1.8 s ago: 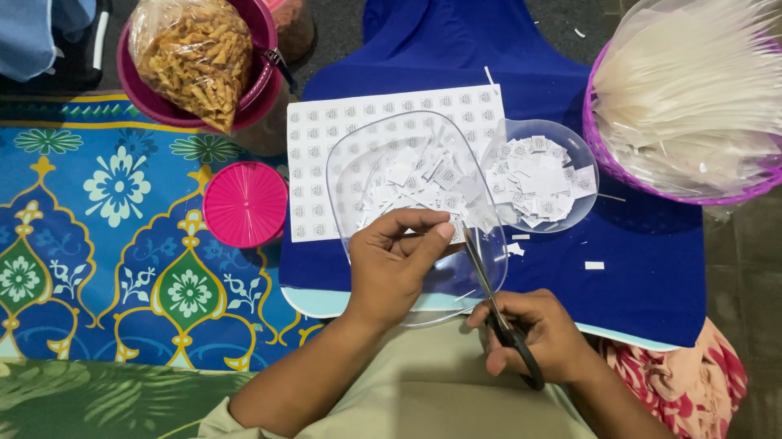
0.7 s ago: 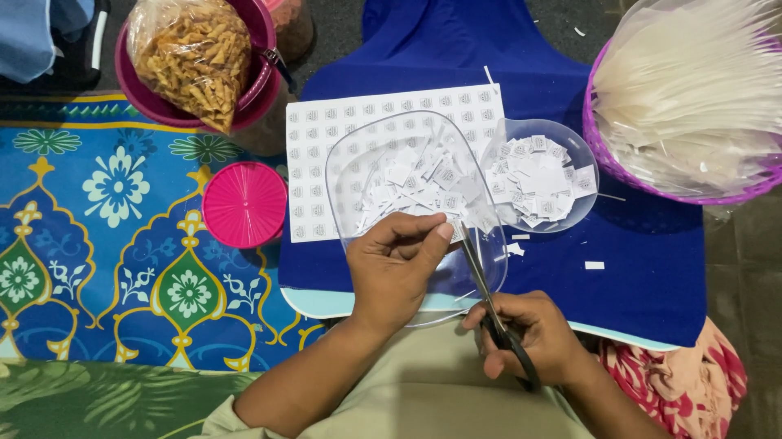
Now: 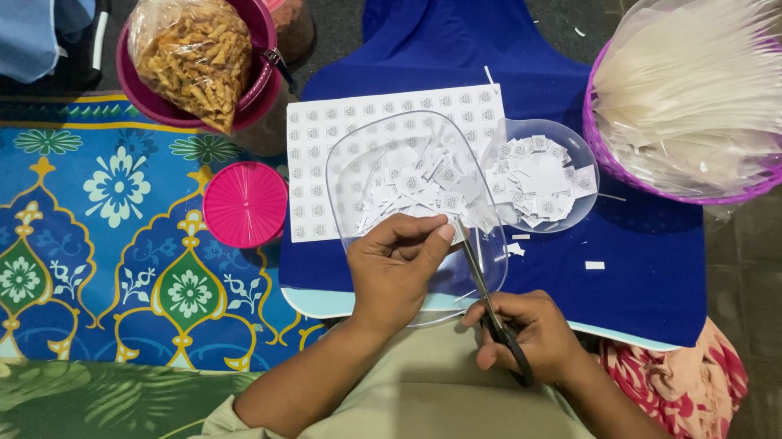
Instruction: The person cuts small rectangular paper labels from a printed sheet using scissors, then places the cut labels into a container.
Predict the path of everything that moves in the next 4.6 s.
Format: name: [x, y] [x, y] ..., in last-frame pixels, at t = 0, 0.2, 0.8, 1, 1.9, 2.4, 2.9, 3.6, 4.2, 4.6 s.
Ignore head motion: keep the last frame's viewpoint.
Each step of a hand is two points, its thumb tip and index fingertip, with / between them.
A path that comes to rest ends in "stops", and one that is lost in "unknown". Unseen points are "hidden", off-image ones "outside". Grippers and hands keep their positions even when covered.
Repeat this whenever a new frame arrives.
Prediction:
black-handled scissors: [487, 302] [487, 302] [485, 305] [485, 305] [500, 294] [569, 249] [584, 242] [593, 240] [594, 242] [568, 257]
small white paper label: [455, 230] [454, 230] [453, 233] [453, 233] [439, 217] [430, 193] [459, 171] hidden hidden hidden
left hand: [444, 239]/[442, 225] [444, 239]/[442, 225] [444, 241]/[443, 229] [443, 241]/[442, 229] [429, 230]/[429, 212] [424, 209]/[416, 186] [454, 178]/[445, 163] [445, 169]/[447, 155] [441, 192]/[450, 179] [460, 201]/[453, 200]
right hand: [473, 363]/[469, 331] [474, 360]/[468, 331] [470, 359]/[468, 330] [469, 359]/[467, 330] [473, 342]/[474, 308] [530, 270]/[544, 251] [545, 258]/[555, 246] [551, 257]/[562, 244] [549, 260]/[561, 248] [535, 291]/[538, 267]

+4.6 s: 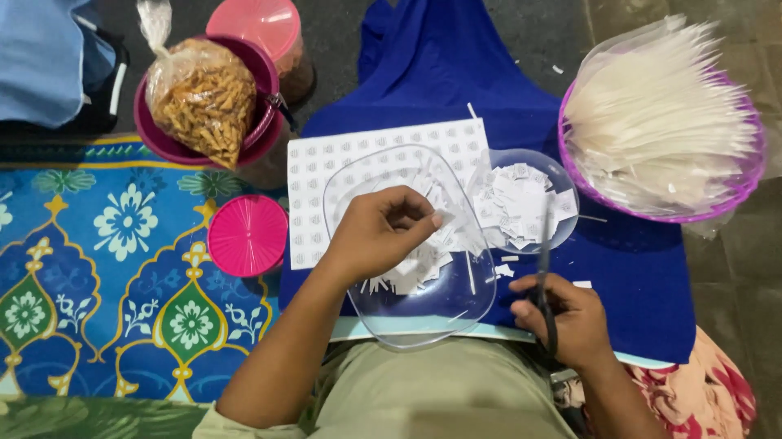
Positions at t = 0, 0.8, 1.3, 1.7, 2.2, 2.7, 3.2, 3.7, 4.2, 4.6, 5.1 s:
black-handled scissors: [542, 276] [487, 310] [482, 308] [475, 306] stops
small white paper label: [442, 218] [446, 239] [444, 243] [439, 242] [438, 244] [438, 244] [438, 245] [440, 246] [431, 239] stops
left hand: [437, 224]/[431, 223] [435, 239]/[422, 223] [434, 240]/[422, 230] [426, 241]/[415, 233] [426, 245]/[413, 237] [425, 243]/[413, 237] [425, 245]/[413, 238] [429, 247]/[415, 241] [428, 247]/[422, 215] [420, 244]/[422, 226] [428, 248]/[425, 223]
right hand: [514, 309]/[516, 287] [473, 368]/[465, 335] [466, 367]/[466, 336] [458, 363]/[461, 334] [461, 366]/[461, 337] [461, 364]/[458, 335] [458, 366]/[463, 339] [463, 374]/[462, 340] [457, 362]/[462, 332] [458, 358]/[461, 332] [459, 355]/[459, 332]

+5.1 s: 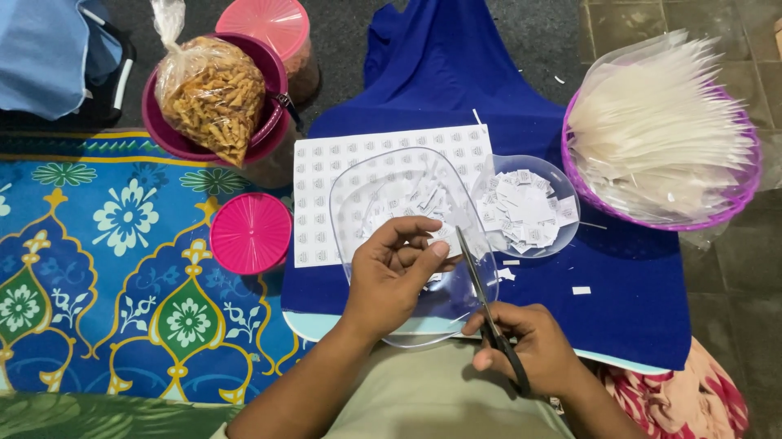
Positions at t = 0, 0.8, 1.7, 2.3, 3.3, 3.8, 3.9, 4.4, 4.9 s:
left hand: [441, 254]/[438, 228] [442, 254]/[434, 236] [439, 256]/[436, 237] [442, 261]/[436, 242] [446, 264]/[439, 244] [435, 251]/[435, 217] [432, 247]/[440, 222] [437, 254]/[428, 237] [442, 256]/[430, 243]
right hand: [470, 362]/[468, 338] [477, 369]/[467, 340] [477, 380]/[465, 342] [472, 381]/[465, 343] [470, 385]/[469, 346] [466, 376]/[466, 340] stops

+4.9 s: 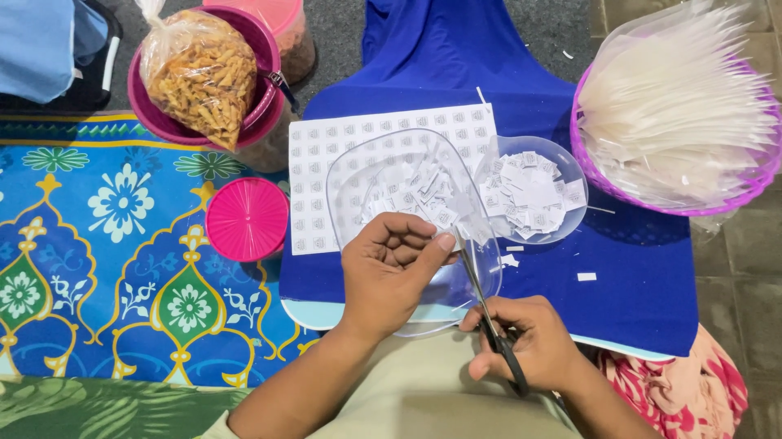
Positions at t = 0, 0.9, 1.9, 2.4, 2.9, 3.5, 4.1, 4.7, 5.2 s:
black-handled scissors: [484, 309] [485, 312] [479, 309] [481, 306] [490, 303] [487, 309] [483, 309] [492, 300] [552, 284]
small white paper label: [448, 239] [449, 242] [447, 242] [444, 236] [449, 232] [454, 236] [452, 239] [447, 232] [492, 172]
left hand: [444, 248]/[431, 233] [442, 247]/[432, 237] [440, 246]/[431, 237] [440, 244]/[434, 217] [438, 241]/[432, 224] [439, 244]/[420, 237] [441, 249]/[420, 242] [446, 244]/[446, 216] [477, 192]/[482, 168]
right hand: [466, 371]/[468, 336] [468, 378]/[469, 340] [461, 368]/[466, 339] [461, 366]/[465, 336] [470, 359]/[468, 329] [470, 368]/[463, 333] [465, 368]/[462, 336] [470, 356]/[466, 324] [513, 326]/[518, 297]

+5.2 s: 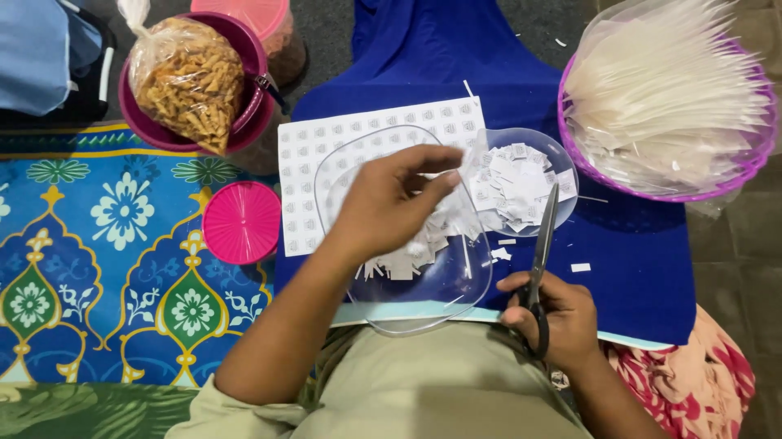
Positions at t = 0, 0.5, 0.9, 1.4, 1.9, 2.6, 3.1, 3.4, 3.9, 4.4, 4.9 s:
black-handled scissors: [536, 272] [541, 261] [538, 256] [534, 259] [509, 292] [482, 306] [479, 306] [476, 305] stops
small white paper label: hidden hidden hidden hidden [443, 208] [440, 241] [437, 246] [433, 244] [430, 228] [432, 225] [434, 231]
left hand: [454, 183]/[458, 159] [442, 218]/[436, 194] [444, 211]/[439, 189] [444, 208]/[446, 197] [442, 218]/[445, 221] [440, 252]/[440, 257] [438, 257]/[439, 257] [435, 256]/[435, 257] [430, 247]/[424, 227] [431, 241]/[437, 241] [435, 247]/[438, 253]
right hand: [498, 315]/[504, 287] [505, 287]/[510, 269] [502, 286]/[506, 269] [499, 289]/[505, 274] [485, 335]/[489, 303] [468, 368]/[464, 332] [465, 370]/[462, 335] [460, 369]/[460, 335] [456, 358]/[457, 327] stops

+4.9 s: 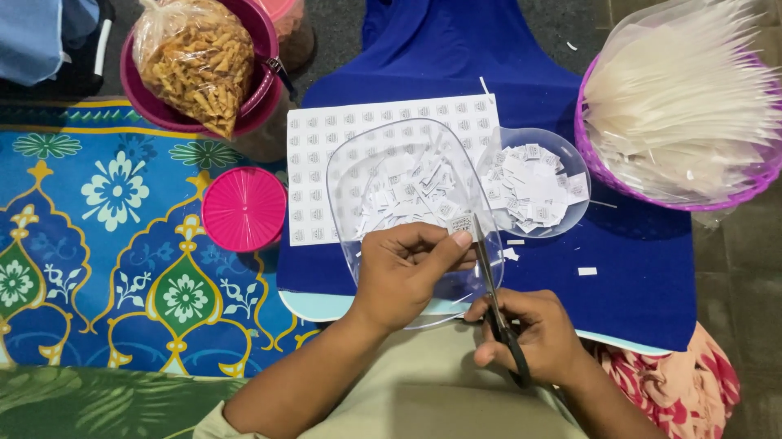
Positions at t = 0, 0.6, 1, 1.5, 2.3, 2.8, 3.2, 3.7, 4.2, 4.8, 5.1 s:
black-handled scissors: [492, 299] [488, 298] [530, 256] [543, 245] [506, 294] [498, 301] [497, 302] [496, 303] [494, 303] [494, 302] [501, 300]
small white paper label: [461, 227] [457, 227] [485, 246] [497, 255] [464, 227] [459, 237] stops
left hand: [461, 244]/[463, 250] [456, 245]/[459, 250] [477, 263]/[494, 260] [499, 276]/[499, 258] [461, 249]/[456, 238] [456, 254]/[443, 257] [455, 256]/[444, 255] [454, 256]/[440, 258] [456, 256]/[441, 261] [456, 258]/[439, 261] [457, 253]/[453, 256]
right hand: [472, 359]/[473, 325] [465, 355]/[467, 323] [494, 294]/[493, 274] [505, 267]/[507, 266] [490, 365]/[483, 319] [483, 367]/[482, 328] [483, 367]/[484, 332] [488, 370]/[479, 331] [479, 366]/[480, 332] [479, 368]/[479, 333] [485, 359]/[479, 326]

